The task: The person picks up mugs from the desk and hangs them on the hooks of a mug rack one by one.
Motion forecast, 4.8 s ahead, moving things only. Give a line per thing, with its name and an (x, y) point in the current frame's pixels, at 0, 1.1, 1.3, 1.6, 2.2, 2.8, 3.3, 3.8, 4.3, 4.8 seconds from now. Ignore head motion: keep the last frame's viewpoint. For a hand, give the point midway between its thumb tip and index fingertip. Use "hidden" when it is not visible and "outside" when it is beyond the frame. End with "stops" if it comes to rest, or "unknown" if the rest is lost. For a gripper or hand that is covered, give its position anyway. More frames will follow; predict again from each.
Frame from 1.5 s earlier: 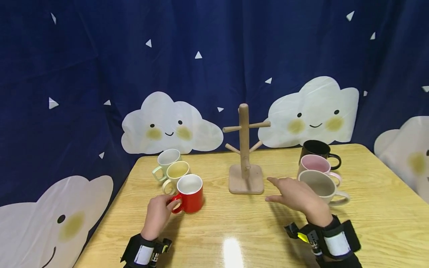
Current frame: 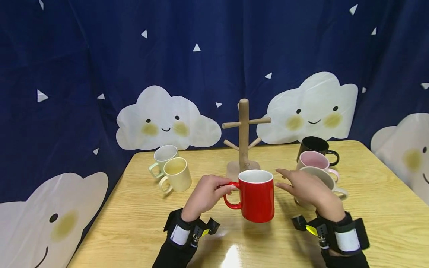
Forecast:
red mug: (256, 196) (249, 188) (250, 188) (262, 179) (266, 171) (261, 172) (259, 171) (250, 174) stops
left hand: (238, 188) (232, 182) (233, 180) (217, 170) (205, 167) (206, 170) (207, 170) stops
right hand: (277, 179) (247, 175) (248, 174) (261, 164) (270, 158) (265, 161) (264, 163) (257, 171) (264, 166) (275, 155)

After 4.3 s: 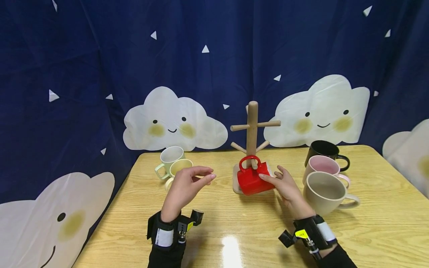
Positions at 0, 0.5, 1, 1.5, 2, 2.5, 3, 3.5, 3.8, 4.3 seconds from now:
left hand: (216, 174) (217, 175) (217, 176) (217, 181) (219, 184) (219, 185) stops
right hand: (272, 170) (284, 159) (292, 172) (289, 185) (283, 183) (284, 182) (283, 181) (279, 134) (255, 106) (251, 108)

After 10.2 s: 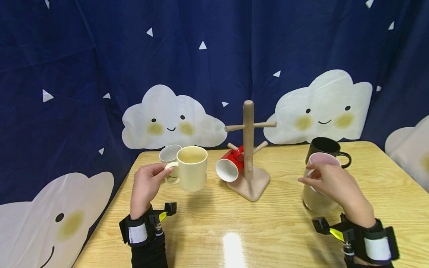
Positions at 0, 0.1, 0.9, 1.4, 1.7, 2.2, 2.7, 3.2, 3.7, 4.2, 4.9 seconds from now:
pale yellow mug: (192, 168) (197, 168) (263, 196) (260, 192) (258, 191) (255, 191) (273, 178) (271, 176) (267, 175) (264, 176) (257, 180)
left hand: (175, 167) (181, 167) (241, 184) (240, 182) (238, 181) (236, 180) (215, 165) (218, 169) (220, 170) (221, 172) (222, 174)
right hand: (302, 178) (302, 177) (303, 175) (276, 169) (257, 176) (254, 180) (272, 168) (271, 165) (270, 167) (265, 168) (266, 176)

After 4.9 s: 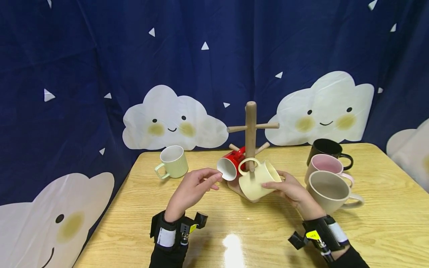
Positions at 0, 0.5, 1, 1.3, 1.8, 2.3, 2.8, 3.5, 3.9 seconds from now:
left hand: (224, 175) (225, 177) (225, 177) (224, 176) (220, 175) (216, 186) (219, 190) stops
right hand: (267, 177) (267, 177) (274, 169) (288, 159) (296, 163) (296, 189) (291, 188) (258, 104) (248, 111)

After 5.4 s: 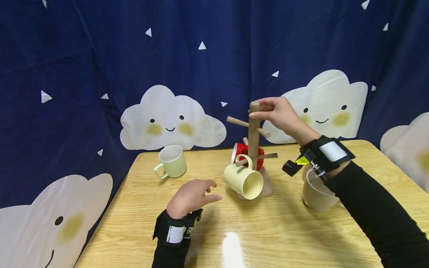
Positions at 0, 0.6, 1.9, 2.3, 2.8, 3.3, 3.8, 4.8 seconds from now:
left hand: (221, 192) (224, 194) (225, 196) (225, 196) (224, 196) (221, 194) (213, 189) (154, 163)
right hand: (252, 111) (251, 113) (250, 111) (253, 109) (255, 109) (322, 136) (339, 149) (320, 178)

